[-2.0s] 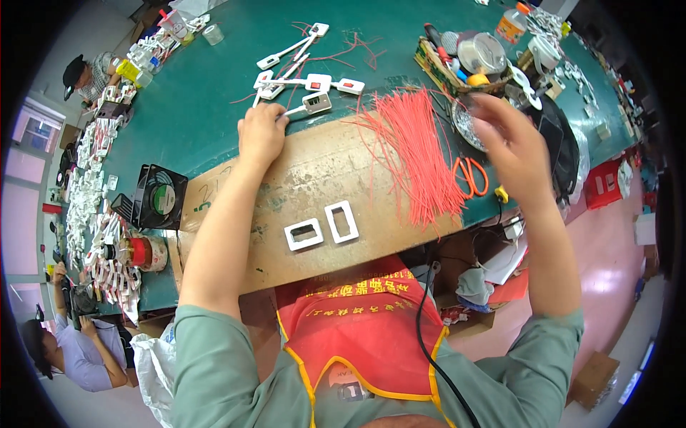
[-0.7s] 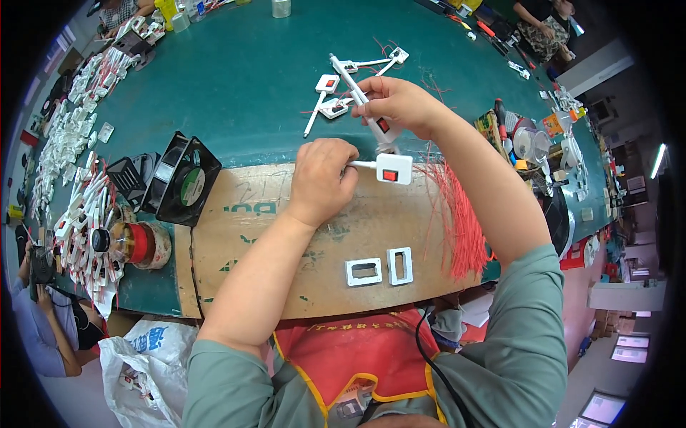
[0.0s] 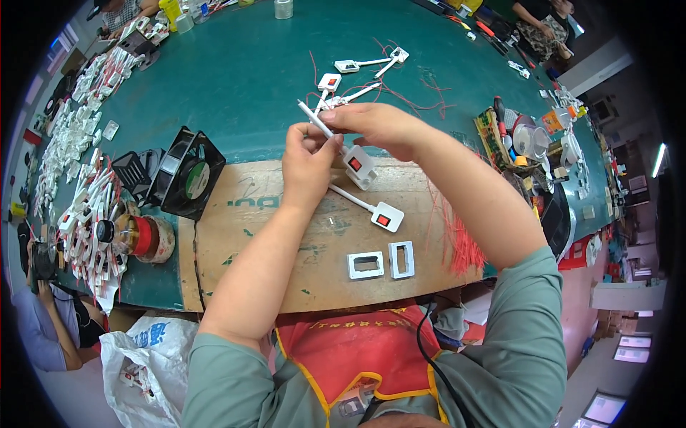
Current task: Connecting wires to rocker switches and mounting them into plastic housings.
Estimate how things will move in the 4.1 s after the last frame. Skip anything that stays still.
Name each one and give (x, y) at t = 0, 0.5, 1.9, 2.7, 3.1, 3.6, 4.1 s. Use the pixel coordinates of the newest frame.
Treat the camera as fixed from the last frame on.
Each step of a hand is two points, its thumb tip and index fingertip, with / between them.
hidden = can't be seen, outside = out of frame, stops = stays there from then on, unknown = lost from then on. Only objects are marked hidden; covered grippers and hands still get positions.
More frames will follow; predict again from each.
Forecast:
white stemmed switch housing: (360, 178) (333, 190) stops
white stemmed switch housing: (354, 159) (326, 167) (331, 168) stops
white stemmed switch housing: (336, 104) (342, 111) (302, 124) stops
small bunch of red wire scraps: (420, 98) (420, 98) (351, 100) (362, 93) (432, 54) (431, 84) (395, 99)
left hand: (338, 136)/(322, 132) (322, 137)/(310, 123) (324, 139)/(314, 124) unknown
right hand: (332, 116)/(325, 121) (370, 104)/(362, 84) (370, 106)/(367, 101) (383, 92)/(380, 88) (440, 64)/(441, 67) (438, 97)/(443, 92) (399, 113)/(410, 111)

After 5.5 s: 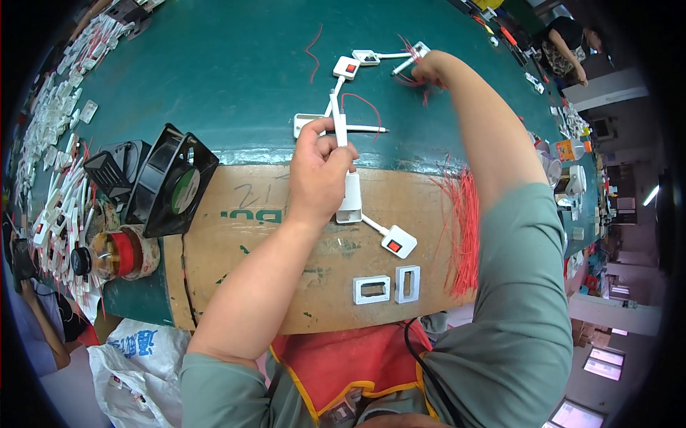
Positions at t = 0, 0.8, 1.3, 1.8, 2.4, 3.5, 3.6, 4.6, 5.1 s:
white stemmed switch housing: (349, 212) (353, 211) (351, 211) (307, 165) hidden (314, 199) (315, 204) (362, 238) (359, 229)
white stemmed switch housing: (350, 188) (357, 188) (355, 188) (302, 136) (225, 88) (310, 173) (314, 177) hidden hidden
small bunch of red wire scraps: (415, 62) (317, 45) (308, 49) (422, 277) (449, 363) hidden hidden hidden hidden
left hand: (346, 149)/(337, 127) (354, 148)/(346, 126) (351, 147)/(342, 125) (305, 112)/(309, 104) (231, 63)/(243, 62) (333, 128)/(331, 127) (332, 129)/(331, 127) (381, 182)/(388, 181) (375, 176)/(384, 173)
right hand: (421, 79)/(428, 81) (318, 54)/(335, 57) (316, 62)/(331, 60) (616, 249)/(609, 249) (445, 358)/(442, 359) (541, 311)/(544, 304) (524, 299)/(527, 291) (469, 232)/(478, 233) (481, 232)/(483, 237)

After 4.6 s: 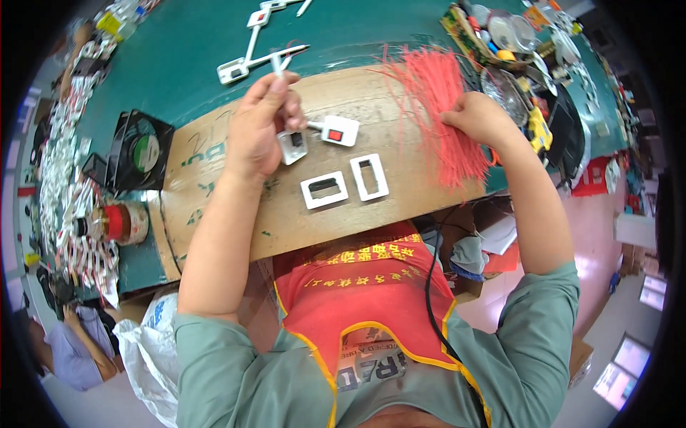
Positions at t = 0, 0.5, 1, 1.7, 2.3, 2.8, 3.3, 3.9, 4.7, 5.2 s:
white stemmed switch housing: (290, 140) (285, 135) (286, 135) (284, 140) (279, 145) (281, 144) (281, 144) (281, 144) (282, 138) (260, 123)
pair of thin red wires: hidden (457, 112) (463, 124) outside (280, 4) (277, 15) (272, 17) (284, 37) (262, 46) (196, 58)
left hand: (279, 81)/(295, 80) (274, 80)/(292, 77) (268, 78)/(285, 75) (258, 77)/(280, 78) (281, 83)/(303, 91) (288, 86)/(308, 92) unknown
right hand: (444, 118)/(460, 120) (459, 115)/(466, 122) (465, 120)/(463, 126) (421, 9)/(408, 15) outside outside outside (270, 39)/(272, 37) (280, 58)/(284, 54) (292, 129)/(302, 127)

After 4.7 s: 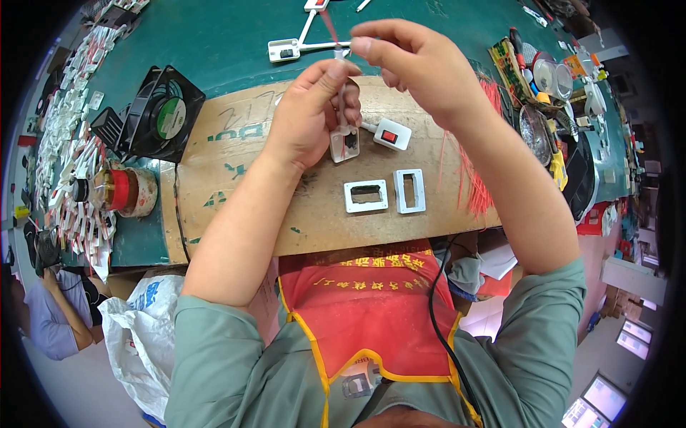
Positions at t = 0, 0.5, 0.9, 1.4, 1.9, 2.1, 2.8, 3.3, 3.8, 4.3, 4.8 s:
white stemmed switch housing: (384, 133) (384, 133) (384, 133) (384, 133) (384, 132) (381, 137) (383, 136) (375, 134) (347, 129) (349, 143) (350, 150)
white stemmed switch housing: (344, 136) (323, 114) (316, 112) (253, 122) (249, 117) stops
pair of thin red wires: (332, 32) (254, 25) (254, 26) (238, 29) (255, 49) stops
pair of thin red wires: hidden hidden hidden hidden hidden hidden hidden hidden hidden (475, 129) (502, 99)
left hand: (335, 64)/(354, 72) (275, 48)/(295, 53) (266, 45)/(287, 47) (245, 39)/(231, 34) (355, 120)/(360, 103) (357, 128)/(362, 118) (346, 70)/(353, 67) (332, 68)/(349, 69) (297, 50)/(329, 61) (317, 57)/(335, 82) (316, 59)/(334, 88)
right hand: (361, 52)/(359, 48) (343, 126)/(350, 126) (345, 131)/(352, 129) (405, 108)/(406, 104) (439, 143)/(441, 127) (447, 142)/(448, 131) (376, 157)/(384, 126) (363, 155)/(377, 122) (470, 125)/(478, 129) (474, 128)/(479, 139) (501, 104)/(498, 114)

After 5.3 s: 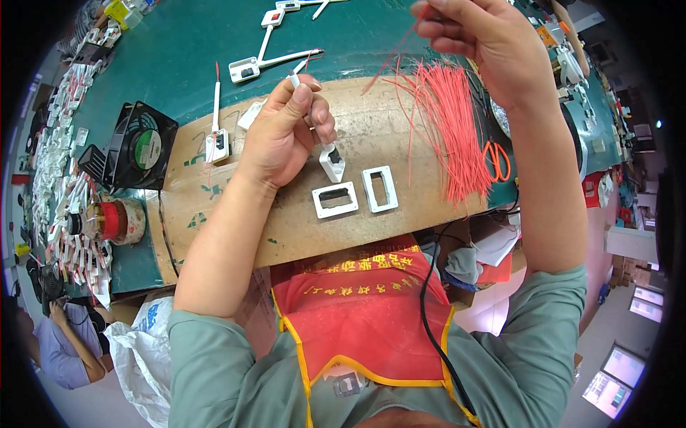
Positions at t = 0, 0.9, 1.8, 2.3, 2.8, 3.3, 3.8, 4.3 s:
white stemmed switch housing: (329, 156) (312, 163) stops
pair of thin red wires: (405, 39) (340, 21) (338, 32) (313, 28) (314, 36) (294, 44) (280, 55) (280, 49)
left hand: (300, 87)/(317, 86) (294, 85)/(336, 85) (326, 103)/(348, 118) (333, 110)/(351, 132) (334, 111)/(350, 135) (329, 105)/(348, 129) (325, 99)/(346, 121) (327, 101)/(344, 122)
right hand: outside outside (337, 28)/(328, 37) (315, 8)/(308, 17) (309, 35)/(305, 34) (285, 54)/(293, 55) (284, 63)/(293, 67) (289, 55)/(297, 59)

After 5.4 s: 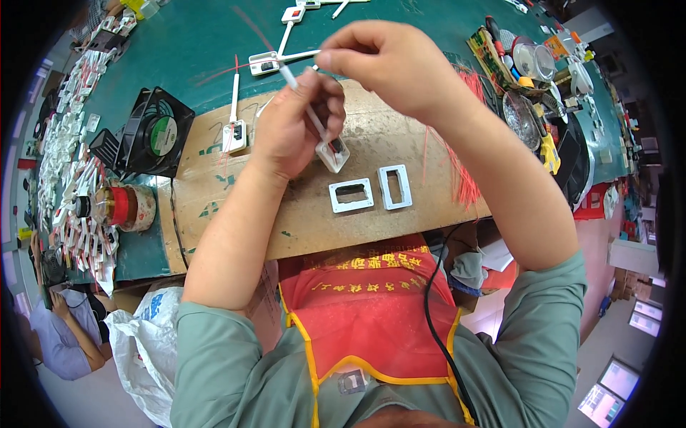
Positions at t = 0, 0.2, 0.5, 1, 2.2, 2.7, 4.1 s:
white stemmed switch housing: (328, 147) (318, 126) (318, 125) (312, 122) (281, 127) (245, 130) (245, 130)
white stemmed switch housing: (265, 108) (265, 108) (265, 108) (265, 108) (265, 108) (277, 106) (350, 107)
pair of thin red wires: (265, 56) (234, 54) (233, 60) (221, 56) (222, 40) hidden (247, 61)
left hand: (304, 74)/(338, 90) (276, 62)/(316, 60) (274, 62)/(313, 59) (269, 62)/(307, 58) (264, 52)/(283, 55) (237, 46)/(204, 41) (346, 119)/(348, 90)
right hand: (327, 65)/(332, 68) (339, 115)/(342, 110) (332, 129)/(337, 121) (334, 129)/(341, 119) (307, 141)/(317, 137) (292, 95)/(293, 92) (481, 59)/(460, 61)

